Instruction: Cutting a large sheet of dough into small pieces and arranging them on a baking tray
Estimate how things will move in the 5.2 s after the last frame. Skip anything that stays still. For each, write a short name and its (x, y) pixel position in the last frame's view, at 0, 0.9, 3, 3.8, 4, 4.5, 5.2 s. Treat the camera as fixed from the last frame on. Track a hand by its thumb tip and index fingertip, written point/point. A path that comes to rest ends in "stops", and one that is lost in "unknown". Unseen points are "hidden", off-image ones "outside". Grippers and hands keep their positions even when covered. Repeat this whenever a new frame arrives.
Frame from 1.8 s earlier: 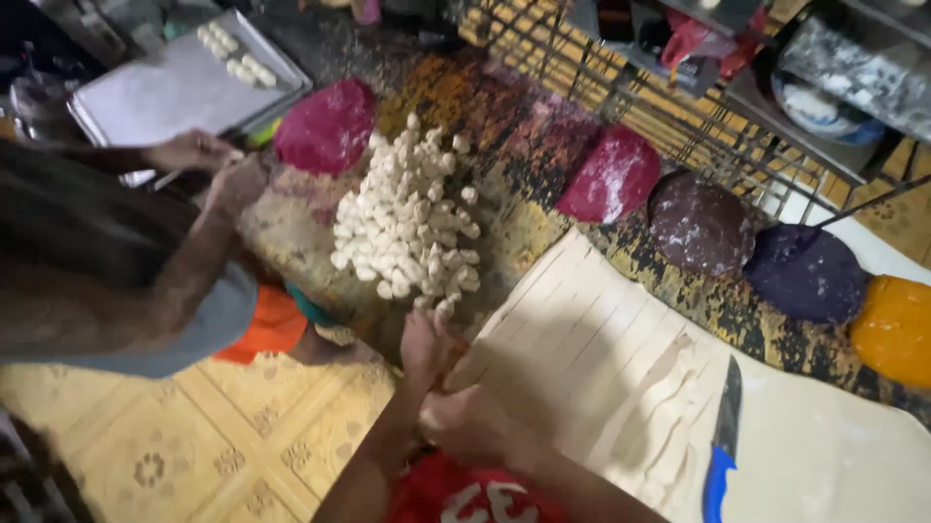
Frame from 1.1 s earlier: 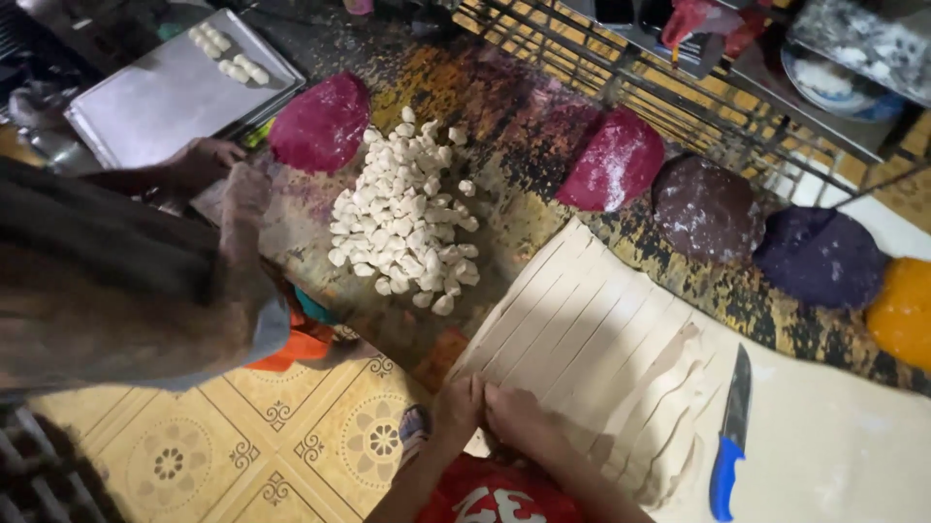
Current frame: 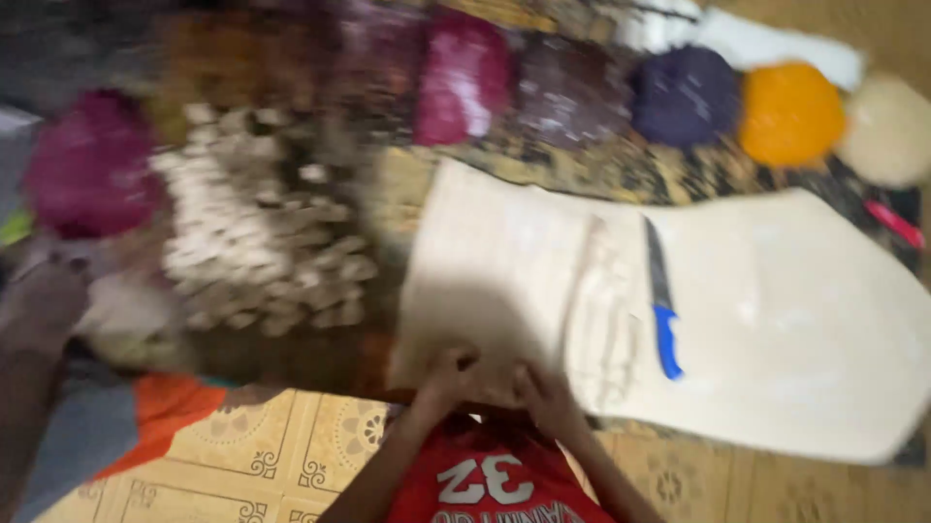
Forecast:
long dough strip: (585, 305) (595, 295) (432, 375) (422, 362) (442, 340) (444, 349) (461, 335)
left hand: (479, 368)/(481, 355) (603, 251)/(601, 244) (358, 386)/(363, 371) (319, 397)/(332, 405) (323, 380)/(342, 397) (291, 357)/(293, 354) (331, 376)/(345, 389)
right hand: (518, 373)/(515, 358) (613, 285)/(616, 248) (500, 429)/(509, 403) (360, 389)/(335, 382) (327, 429)/(315, 401) (335, 439)/(341, 429) (368, 408)/(372, 402)

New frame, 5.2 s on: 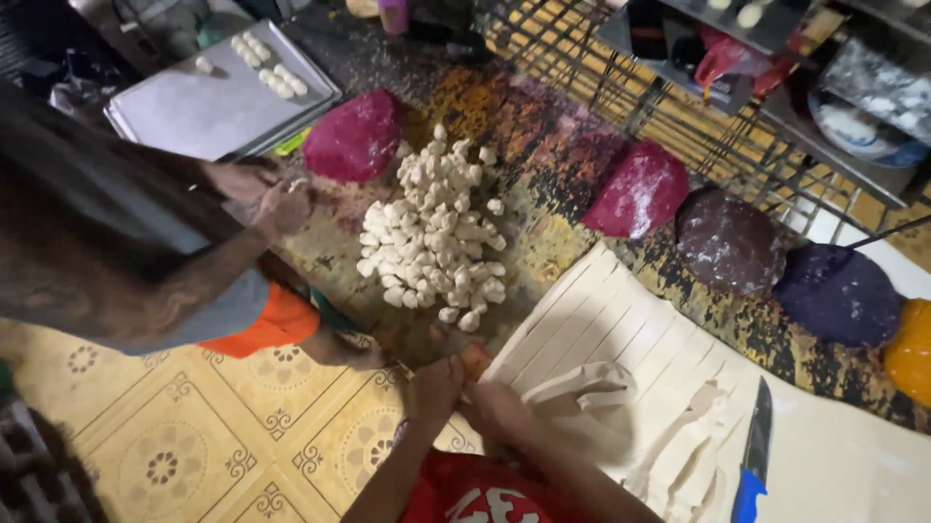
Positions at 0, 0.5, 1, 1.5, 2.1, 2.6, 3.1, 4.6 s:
left hand: (456, 353)/(454, 371) (466, 376)/(468, 388) (451, 323)/(441, 318) (472, 354)/(467, 375) (481, 366)/(481, 377) (468, 312)/(458, 307) (488, 345)/(480, 365) (501, 375)/(502, 376)
right hand: (464, 397)/(467, 395) (467, 399)/(467, 374) (453, 386)/(447, 378) (470, 393)/(472, 385) (480, 395)/(478, 364) (470, 385)/(480, 386) (479, 374)/(489, 378) (492, 393)/(491, 368)

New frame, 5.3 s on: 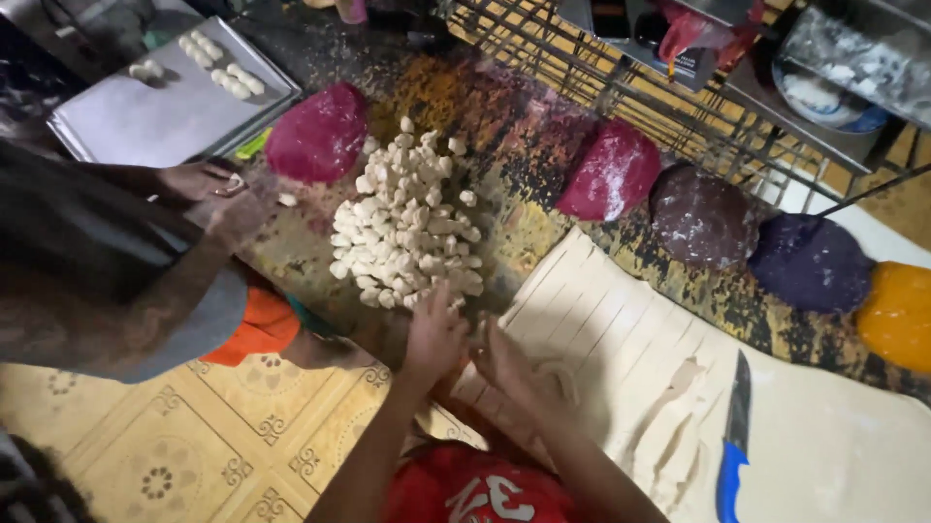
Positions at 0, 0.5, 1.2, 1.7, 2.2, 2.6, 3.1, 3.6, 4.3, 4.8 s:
long dough strip: (553, 378) (548, 383) (546, 384) (497, 389) (496, 388) (478, 376) hidden hidden hidden hidden
left hand: (467, 335)/(450, 298) (468, 345)/(458, 366) (474, 348)/(464, 369) (477, 363)/(472, 342) (472, 319)/(466, 338) (477, 361)/(475, 343) (469, 357)/(460, 374) (486, 315)/(476, 315) (483, 345)/(475, 369) (487, 364)/(485, 340)
right hand: (471, 348)/(473, 344) (459, 395)/(474, 398) (460, 393)/(467, 371) (476, 378)/(471, 351) (483, 374)/(491, 389) (483, 373)/(470, 336) (462, 390)/(471, 358) (491, 377)/(493, 375) (477, 382)/(475, 389) (491, 375)/(483, 347)

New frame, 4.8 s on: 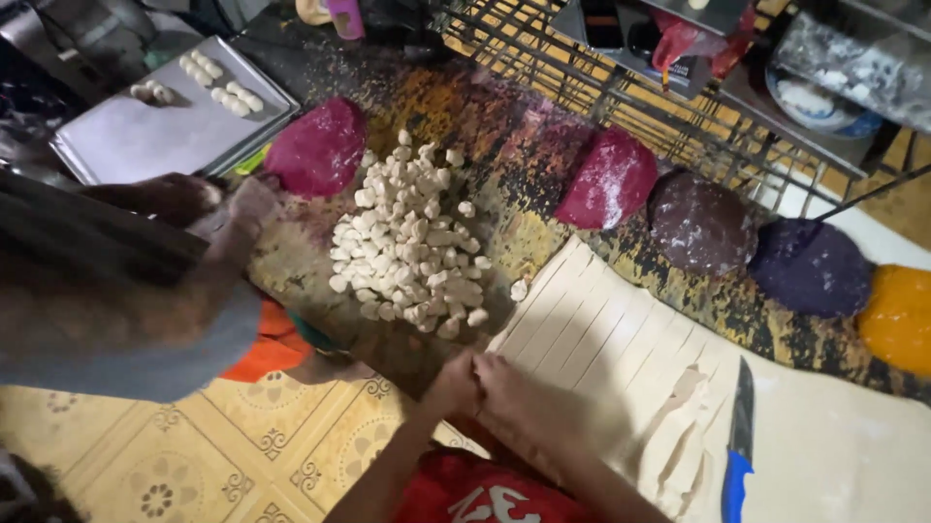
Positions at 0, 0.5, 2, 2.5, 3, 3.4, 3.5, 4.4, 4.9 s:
pile of small dough pieces: (409, 240) (409, 240) (409, 240) (409, 240) (409, 240) (409, 240) (409, 240) (400, 218) (397, 195)
left hand: (485, 371)/(482, 347) (492, 369)/(482, 386) (485, 358)/(477, 383) (493, 381)/(488, 362) (492, 372)/(481, 395) (495, 354)/(471, 321) (494, 367)/(479, 343) (425, 282)/(407, 221) (424, 199)/(406, 159)
right hand: (489, 383)/(481, 354) (491, 403)/(490, 376) (470, 401)/(489, 414) (501, 398)/(499, 378) (480, 411)/(493, 405) (493, 389)/(482, 399) (511, 378)/(503, 393) (452, 287)/(471, 259) (446, 198)/(437, 162)

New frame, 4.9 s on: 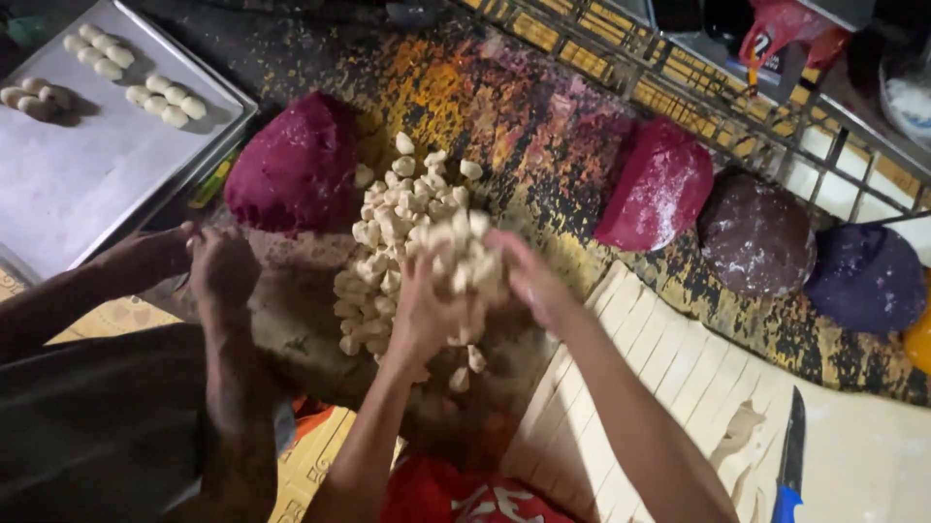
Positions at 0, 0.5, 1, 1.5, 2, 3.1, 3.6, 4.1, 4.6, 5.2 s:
long dough strip: (732, 450) (732, 450) (732, 450) (750, 477) (741, 486) (584, 513) (611, 469) (613, 471) (624, 476) (621, 482)
left hand: (480, 301)/(448, 242) (476, 372)/(477, 344) (487, 336)/(493, 317) (779, 469)/(785, 438) (738, 507)/(724, 488) (558, 499)/(548, 474) (504, 490)/(500, 497) (504, 482)/(493, 504) (520, 501)/(518, 473) (489, 460)/(480, 462)
right hand: (503, 287)/(483, 231) (561, 332)/(557, 303) (534, 350)/(529, 327) outside outside/(827, 514) outside outside outside outside/(519, 511) outside

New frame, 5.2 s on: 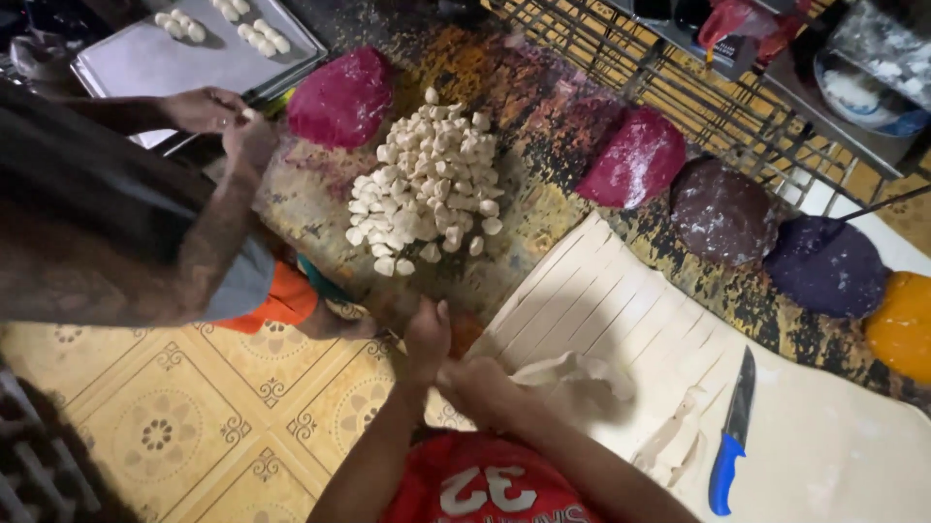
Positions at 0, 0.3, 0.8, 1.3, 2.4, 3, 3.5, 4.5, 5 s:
long dough strip: (560, 368) (573, 370) (570, 371) (575, 374) (571, 386) (559, 379) (556, 380) (560, 385) (521, 375)
left hand: (446, 313)/(439, 320) (474, 347)/(475, 349) (453, 303)/(448, 328) (477, 341)/(471, 352) (462, 318)/(455, 342) (478, 336)/(465, 358) (478, 329)/(463, 298) (484, 329)/(473, 349) (484, 331)/(475, 315)
right hand: (447, 394)/(453, 390) (464, 377)/(464, 339) (455, 375)/(465, 371) (470, 372)/(473, 342) (451, 367)/(459, 367) (463, 378)/(474, 358) (469, 341)/(474, 309) (476, 367)/(475, 355) (485, 322)/(480, 313)

